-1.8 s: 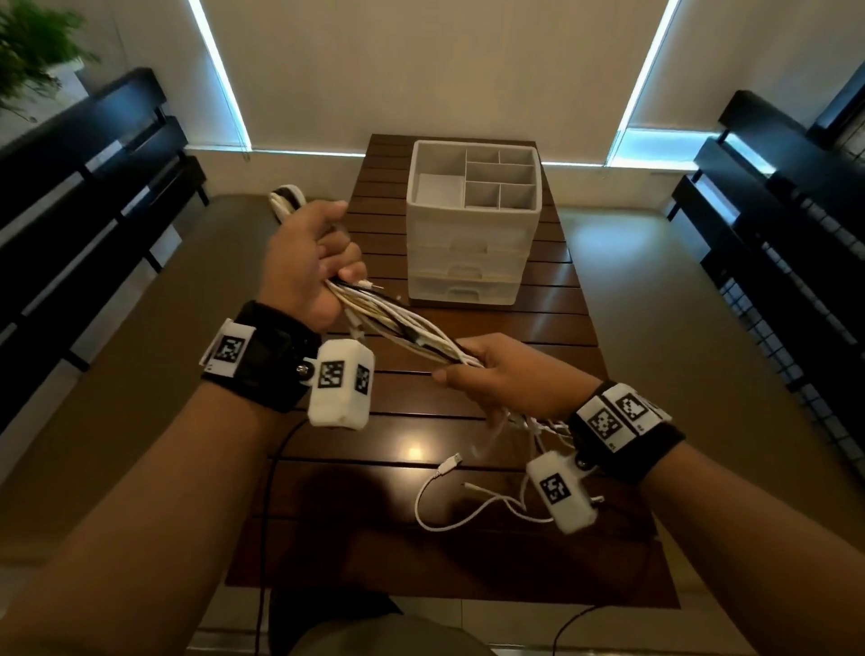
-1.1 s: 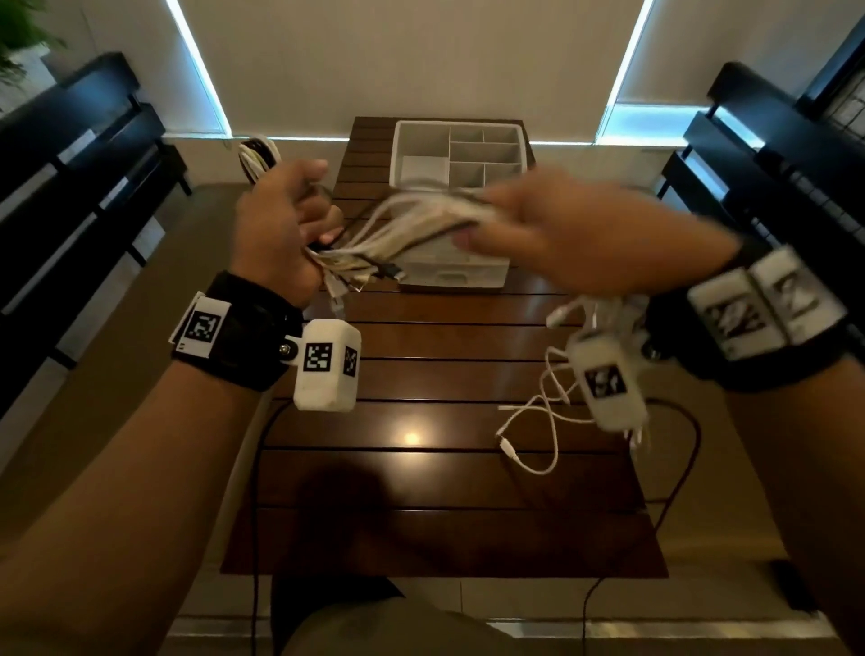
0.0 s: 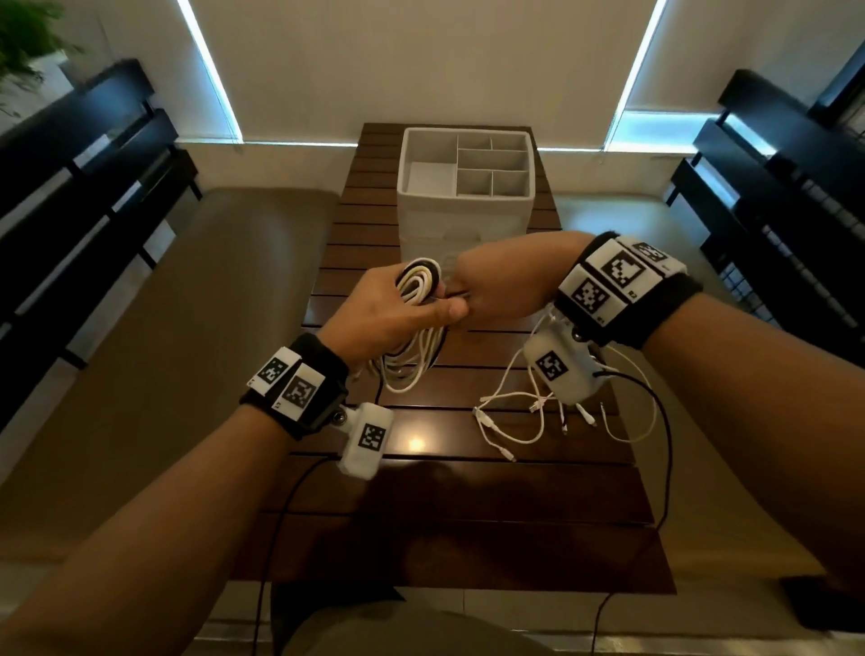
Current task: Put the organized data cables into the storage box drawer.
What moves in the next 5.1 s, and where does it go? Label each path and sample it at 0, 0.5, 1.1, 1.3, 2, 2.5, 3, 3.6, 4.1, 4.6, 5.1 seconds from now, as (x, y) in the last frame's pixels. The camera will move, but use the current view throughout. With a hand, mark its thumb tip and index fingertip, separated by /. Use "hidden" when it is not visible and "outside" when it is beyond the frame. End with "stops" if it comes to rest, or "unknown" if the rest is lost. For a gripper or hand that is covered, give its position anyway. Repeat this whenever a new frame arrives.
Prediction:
bundle of white and black data cables: (411, 322) (400, 297) (407, 306) (404, 309) (398, 301) (415, 309) (418, 296) (421, 299) (414, 306) (420, 311) (439, 332)
left hand: (464, 305)/(442, 305) (439, 291)/(425, 294) (434, 281)/(443, 290) (435, 276)/(438, 288) (435, 261)/(436, 277) (445, 269)/(433, 303) (440, 273)/(423, 283) (452, 274)/(450, 277) (447, 308)/(448, 292) (459, 295)/(462, 288) (475, 310)/(486, 303)
right hand: (442, 315)/(474, 322) (436, 271)/(444, 272) (440, 254)/(440, 262) (442, 256)/(440, 271) (438, 270)/(440, 281) (394, 389)/(393, 351) (399, 364)/(397, 335) (445, 252)/(438, 257) (418, 275)/(415, 259) (420, 244)/(434, 226) (415, 222)/(395, 265)

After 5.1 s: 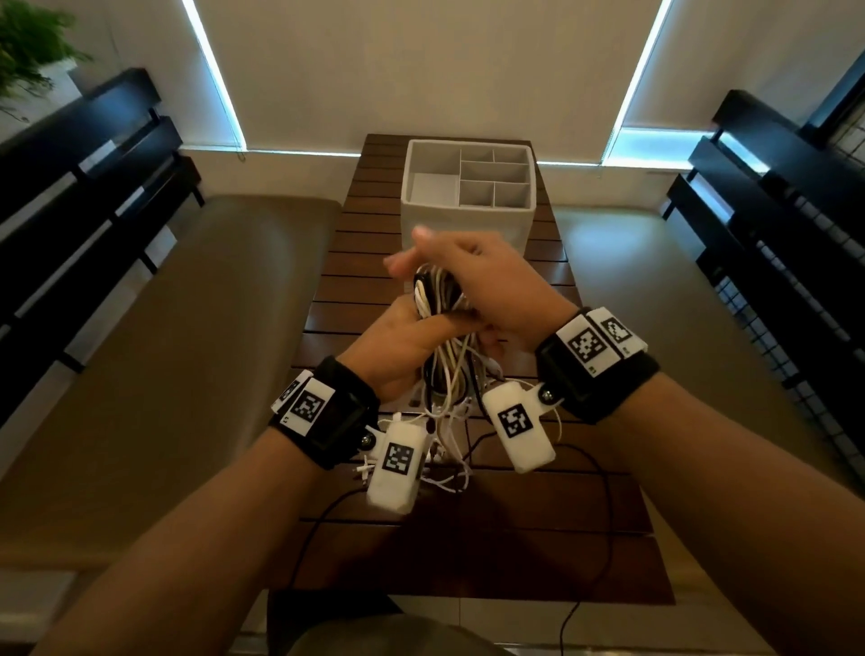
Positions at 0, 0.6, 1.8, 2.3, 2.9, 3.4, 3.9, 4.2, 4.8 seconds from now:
bundle of white and black data cables: (443, 338) (454, 305) (431, 281) (440, 279) (434, 277) (374, 288) (428, 336) (429, 339) (403, 327)
left hand: (479, 318)/(490, 310) (479, 324)/(484, 312) (483, 263)/(459, 279) (490, 254)/(465, 277) (476, 257)/(454, 267) (416, 256)/(392, 264) (466, 321)/(455, 328) (469, 352)/(465, 330) (435, 320)/(433, 323)
right hand: (423, 231)/(402, 272) (405, 177)/(436, 254) (418, 343)/(409, 338) (423, 367)/(419, 344) (408, 369)/(415, 338) (440, 392)/(451, 391) (448, 369)/(437, 361) (450, 350)/(456, 345) (466, 322)/(477, 331)

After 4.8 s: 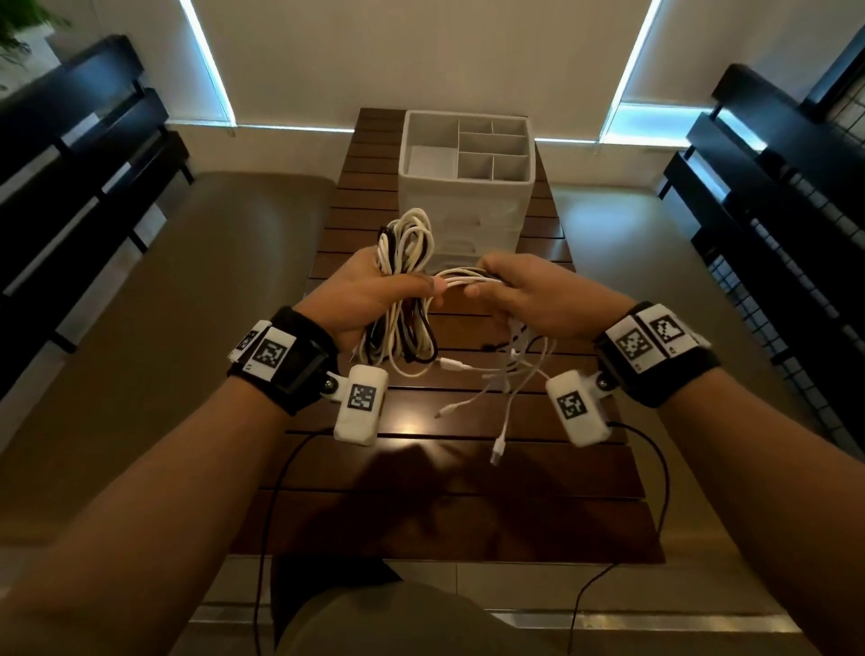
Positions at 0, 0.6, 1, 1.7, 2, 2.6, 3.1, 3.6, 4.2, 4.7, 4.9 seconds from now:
bundle of white and black data cables: (406, 295) (414, 283) (417, 292) (428, 296) (418, 297) (442, 311) (444, 305) (435, 283) (437, 285) (439, 263) (436, 271)
left hand: (437, 289)/(435, 291) (448, 266)/(450, 259) (455, 263)/(448, 274) (457, 288)/(466, 273) (449, 290)/(452, 270) (488, 299)/(482, 271) (476, 301)/(477, 291) (475, 260)/(455, 274) (480, 267)/(467, 275) (480, 247)/(463, 251) (475, 249)/(457, 252)
right hand: (468, 290)/(479, 299) (456, 264)/(451, 261) (472, 230)/(468, 252) (437, 224)/(421, 234) (442, 233)/(443, 234) (388, 219)/(415, 257) (422, 170)/(427, 216) (420, 322)/(405, 291) (420, 370)/(425, 362) (413, 345)/(415, 333) (414, 357)/(420, 349)

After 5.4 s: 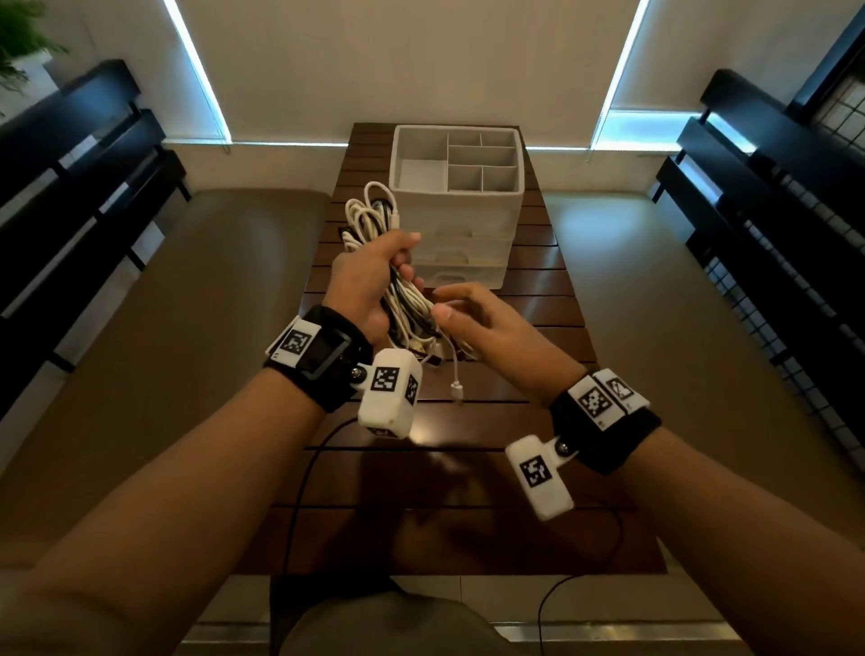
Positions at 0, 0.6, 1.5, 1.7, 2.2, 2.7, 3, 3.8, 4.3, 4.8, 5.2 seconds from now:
bundle of white and black data cables: (395, 277) (395, 275) (394, 295) (411, 311) (420, 310) (419, 321) (423, 316) (434, 334) (449, 347) (443, 338) (446, 320)
left hand: (418, 242)/(398, 257) (418, 234)/(389, 256) (439, 280)/(414, 279) (459, 298)/(441, 300) (442, 273)/(456, 282) (452, 311)/(454, 305) (455, 296)/(457, 294) (474, 331)/(478, 308) (484, 346)/(490, 322) (480, 341)/(481, 325) (479, 328)/(477, 304)
right hand: (434, 314)/(434, 297) (396, 355)/(399, 341) (467, 382)/(474, 377) (484, 347)/(479, 342) (453, 301)/(448, 296) (447, 316)/(465, 280) (449, 319)/(441, 271) (417, 215)/(417, 250) (434, 209)/(407, 272) (409, 233)/(421, 270) (426, 217)/(437, 268)

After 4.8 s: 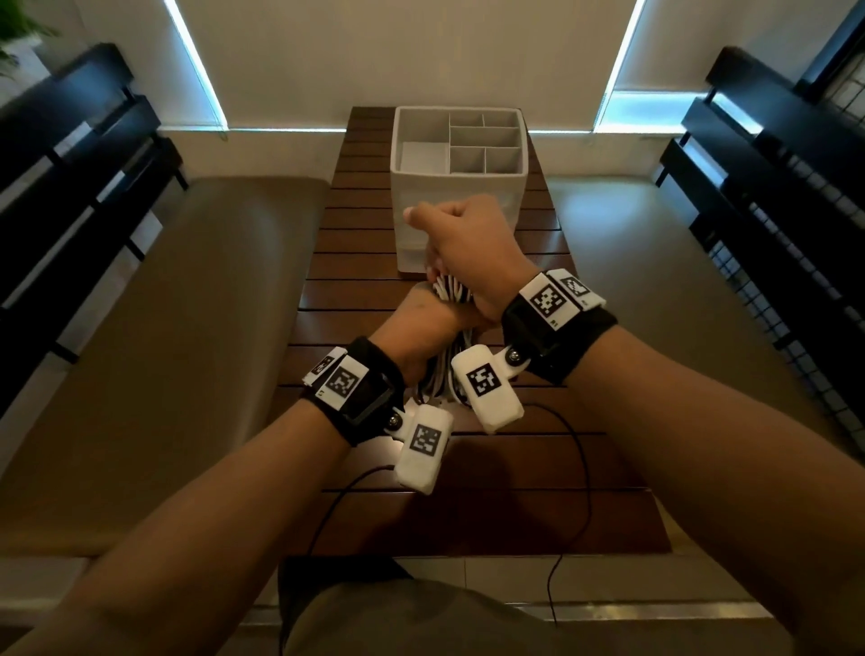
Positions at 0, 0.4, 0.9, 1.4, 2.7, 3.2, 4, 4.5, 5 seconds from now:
bundle of white and black data cables: (449, 319) (451, 302) (436, 290) (447, 301) (442, 301) (460, 296) (444, 280) (430, 304) (374, 223)
left hand: (486, 323)/(487, 306) (484, 310)/(482, 285) (472, 278)/(461, 274) (484, 295)/(469, 290) (480, 295)/(474, 287) (479, 308)/(482, 303) (478, 270)/(463, 267) (462, 292)/(449, 288) (391, 210)/(382, 209)
right hand: (414, 212)/(426, 250) (430, 196)/(442, 248) (415, 320)/(414, 295) (429, 380)/(441, 370) (515, 160)/(480, 184) (444, 196)/(450, 234) (427, 356)/(431, 347) (407, 372)/(408, 366) (501, 220)/(523, 212)

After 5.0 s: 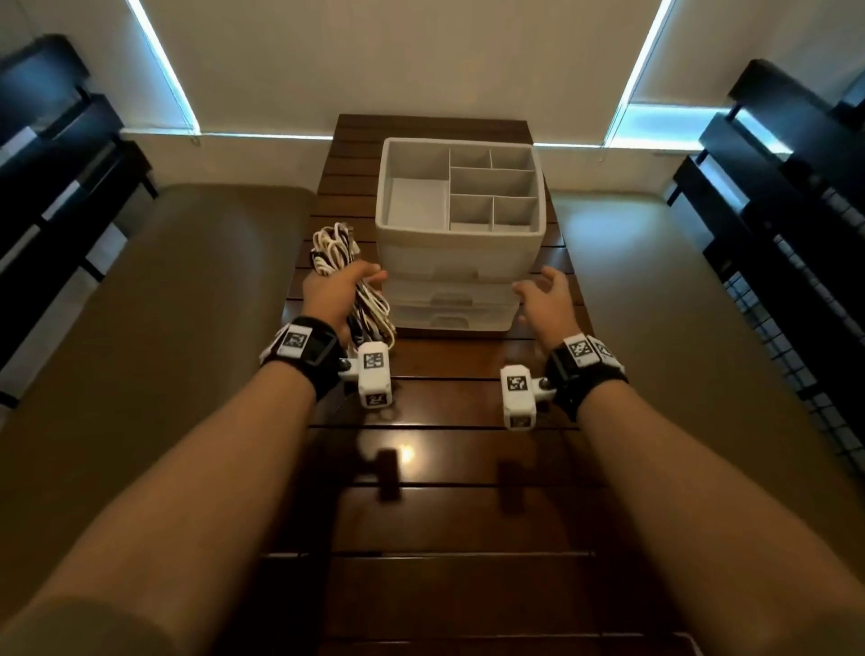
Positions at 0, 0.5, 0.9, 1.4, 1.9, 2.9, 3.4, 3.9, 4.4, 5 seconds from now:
bundle of white and black data cables: (354, 287) (363, 317) (357, 345) (354, 349) (353, 343) (362, 350) (351, 353) (320, 349) (503, 349) (486, 392)
white plastic storage box with top compartments: (459, 234) (453, 259) (453, 283) (453, 283) (461, 292) (469, 293) (461, 294) stops
translucent plastic drawer: (451, 298) (451, 298) (451, 298) (451, 298) (447, 367) (452, 375) (451, 403) (479, 463) stops
left hand: (376, 273)/(365, 268) (389, 308)/(381, 302) (382, 333)/(375, 327) (378, 328)/(368, 323) (383, 325)/(369, 315) (396, 333)/(379, 316) (391, 333)/(375, 319) (357, 328)/(343, 321) (529, 378)/(520, 343) (487, 418)/(482, 369)
right hand: (510, 284)/(535, 269) (514, 316)/(523, 286) (526, 349)/(534, 339) (443, 349)/(437, 353) (445, 367)/(445, 360) (440, 373)/(451, 365) (441, 395)/(451, 401) (460, 403)/(445, 422) (459, 419)/(448, 431) (452, 427)/(440, 430)

